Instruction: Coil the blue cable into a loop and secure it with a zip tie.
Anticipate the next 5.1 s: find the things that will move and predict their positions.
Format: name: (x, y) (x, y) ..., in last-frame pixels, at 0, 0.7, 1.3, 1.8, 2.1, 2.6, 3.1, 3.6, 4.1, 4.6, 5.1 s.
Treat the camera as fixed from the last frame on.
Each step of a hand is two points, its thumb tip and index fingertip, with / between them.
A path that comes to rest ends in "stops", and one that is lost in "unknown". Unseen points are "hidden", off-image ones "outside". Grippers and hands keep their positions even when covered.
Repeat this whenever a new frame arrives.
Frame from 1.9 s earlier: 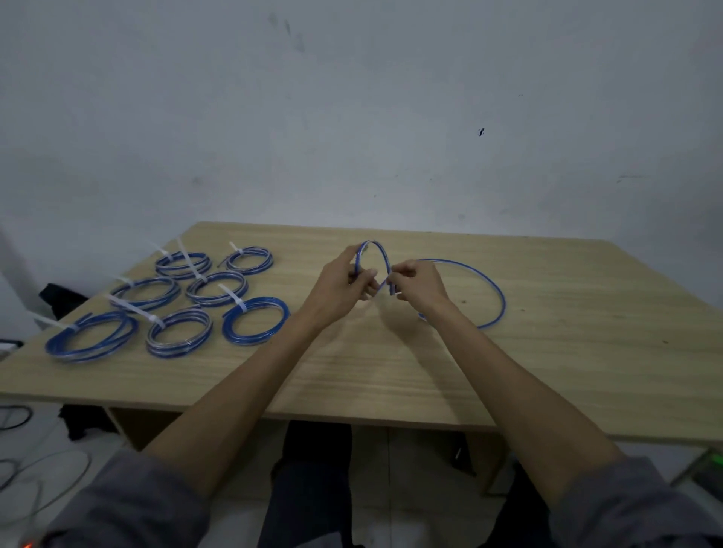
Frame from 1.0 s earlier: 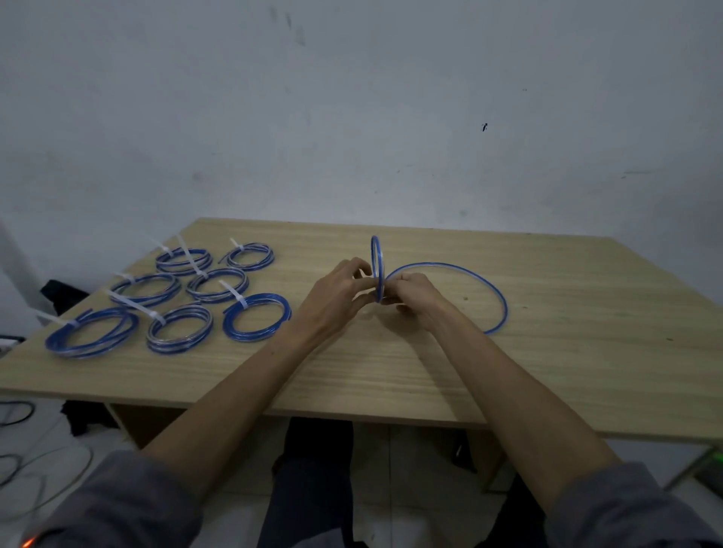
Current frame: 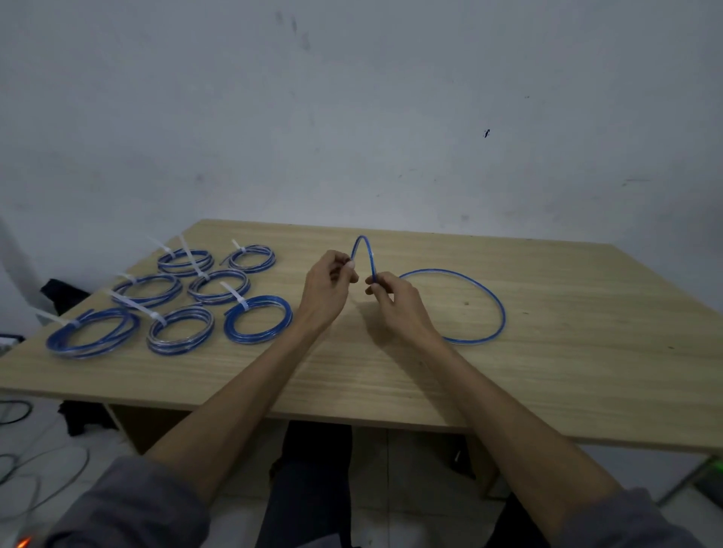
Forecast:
blue cable: (373, 271) (374, 272) (382, 277) (374, 281) (373, 277) (370, 256) (372, 252) (366, 260) (359, 254) (349, 223) (354, 186)
left hand: (348, 262)/(352, 264) (352, 257)/(367, 260) (355, 244)/(363, 261) (375, 301)/(368, 320) (362, 297)/(358, 314) (369, 262)/(368, 286) (373, 259)/(371, 280) (363, 257)/(365, 281) (329, 209)/(349, 230) (324, 169)/(337, 183) (336, 141)/(340, 151)
right hand: (375, 286)/(366, 286) (359, 286)/(357, 300) (387, 293)/(391, 295) (407, 272)/(410, 284) (403, 263)/(396, 268) (380, 230)/(368, 234) (394, 226)/(384, 222) (400, 217)/(389, 211) (364, 235)/(352, 245) (347, 228)/(342, 252) (361, 224)/(358, 251)

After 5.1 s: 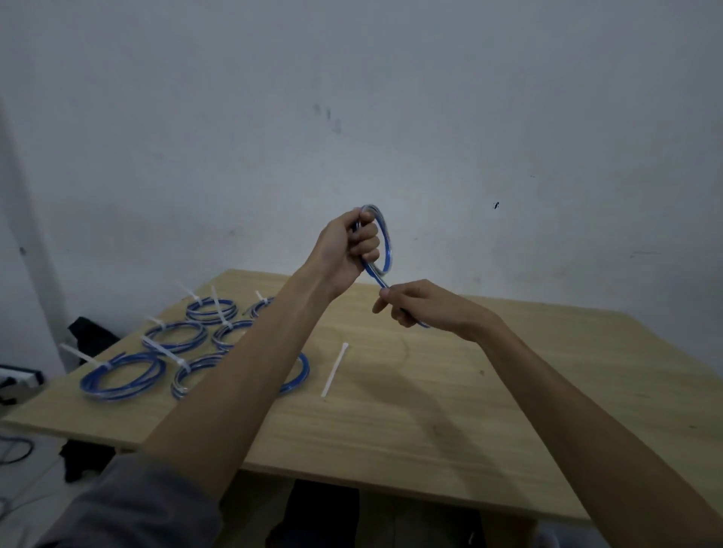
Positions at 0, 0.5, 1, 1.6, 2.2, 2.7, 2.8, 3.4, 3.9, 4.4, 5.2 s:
blue cable: (377, 254) (392, 333) (382, 344) (391, 347) (379, 346) (380, 342) (382, 342) (398, 334) (389, 335) (381, 332) (374, 381)
left hand: (363, 216)/(367, 225) (399, 314)/(382, 324) (396, 357)/(378, 372) (410, 369)/(402, 389) (404, 357)/(399, 378) (401, 348)/(397, 372) (400, 347)/(395, 370) (413, 351)/(410, 372) (392, 337)/(408, 344) (378, 325)/(394, 339) (376, 306)/(379, 346)
right hand: (382, 288)/(377, 312) (387, 356)/(394, 370) (426, 337)/(424, 349) (412, 321)/(398, 314) (407, 325)/(397, 324) (404, 324)/(402, 327) (405, 324)/(404, 329) (420, 311)/(420, 315) (405, 335)/(400, 338) (382, 342)/(386, 338) (382, 336)/(371, 346)

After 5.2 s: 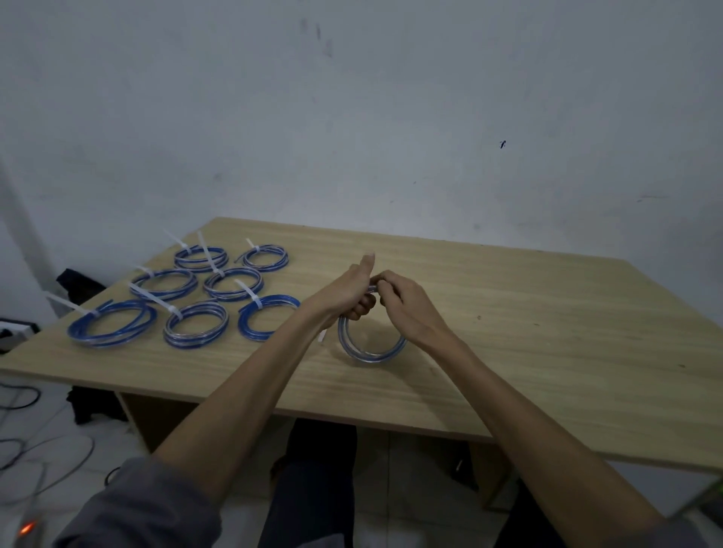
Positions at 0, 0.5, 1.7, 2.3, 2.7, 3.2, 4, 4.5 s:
blue cable: (371, 325) (375, 332) (322, 333) (311, 335) (320, 332) (312, 332) (318, 315) (349, 291)
white zip tie: (322, 334) (322, 334) (322, 334) (322, 334) (322, 334) (322, 334) (351, 284) (376, 288)
left hand: (373, 250)/(377, 291) (373, 265)/(386, 300) (319, 281)/(315, 303) (301, 289)/(301, 313) (318, 304)/(322, 294) (306, 303)/(298, 309) (301, 288)/(299, 297) (329, 267)/(327, 275)
right hand: (379, 280)/(368, 290) (377, 283)/(376, 298) (336, 287)/(337, 306) (317, 305)/(320, 297) (325, 300)/(331, 304) (358, 279)/(348, 280) (378, 287)/(378, 294) (391, 287)/(376, 287)

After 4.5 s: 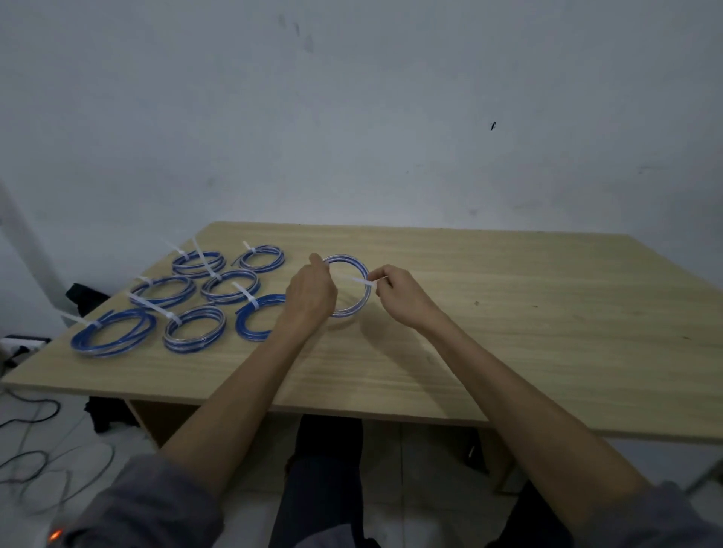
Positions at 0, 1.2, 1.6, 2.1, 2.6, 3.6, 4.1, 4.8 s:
blue cable: (342, 286) (370, 309) (372, 313) (379, 324) (375, 323) (372, 326) stops
white zip tie: (361, 281) (356, 276) (353, 280) (376, 286) (366, 286) (366, 291) (364, 295) (363, 297)
left hand: (321, 264)/(320, 272) (349, 280)/(364, 280) (346, 286)/(360, 281) (360, 292)/(373, 292) (354, 290)/(367, 290) (355, 293)/(364, 301) stops
right hand: (383, 279)/(369, 280) (373, 294)/(368, 291) (370, 299)/(370, 290) (381, 270)/(374, 254) (381, 292)/(383, 281) (370, 291)/(367, 292) (371, 289)/(369, 280) (369, 291)/(367, 284)

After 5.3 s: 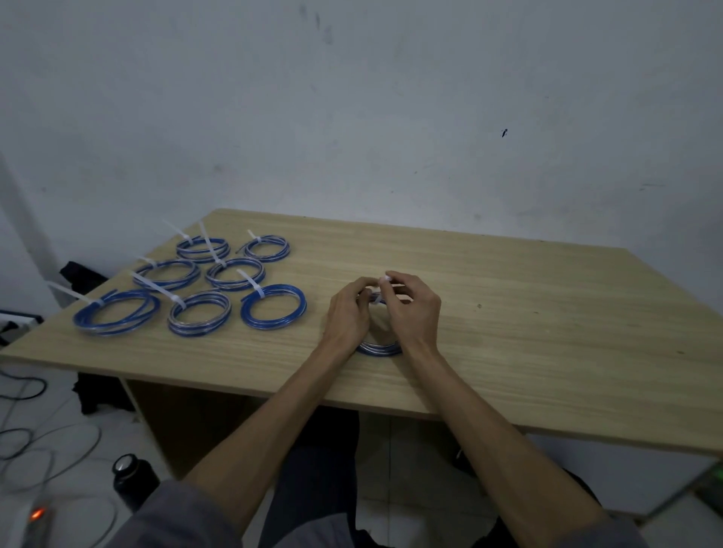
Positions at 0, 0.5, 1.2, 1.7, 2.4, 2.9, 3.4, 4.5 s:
blue cable: (380, 324) (381, 325) (380, 328) (385, 332) (386, 333) (391, 339) stops
white zip tie: (382, 289) (380, 289) (376, 294) (388, 293) (386, 294) (394, 296) (395, 298) (397, 285)
left hand: (365, 288)/(379, 281) (367, 289)/(381, 284) (368, 291)/(375, 287) (373, 294)/(381, 295) (374, 295)/(381, 293) (382, 299)/(387, 302) (384, 299)/(387, 304) (383, 302)/(391, 299)
right hand: (386, 280)/(386, 273) (382, 284)/(381, 277) (378, 282)/(377, 284) (405, 271)/(400, 280) (395, 280)/(390, 283) (403, 274)/(396, 278) (405, 272)/(399, 278) (396, 280)/(391, 287)

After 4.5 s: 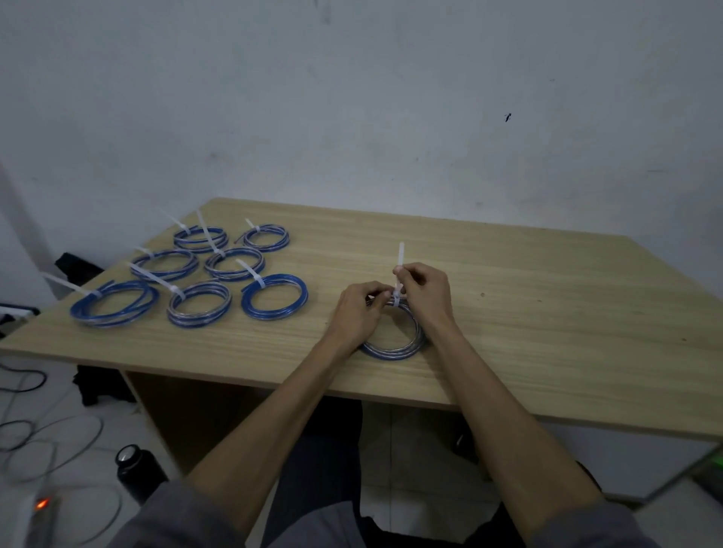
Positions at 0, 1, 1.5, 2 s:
white zip tie: (400, 275) (397, 272) (391, 267) (386, 258)
left hand: (386, 292)/(394, 289) (392, 293)/(395, 297) (388, 287)/(390, 288) (379, 279)/(382, 280)

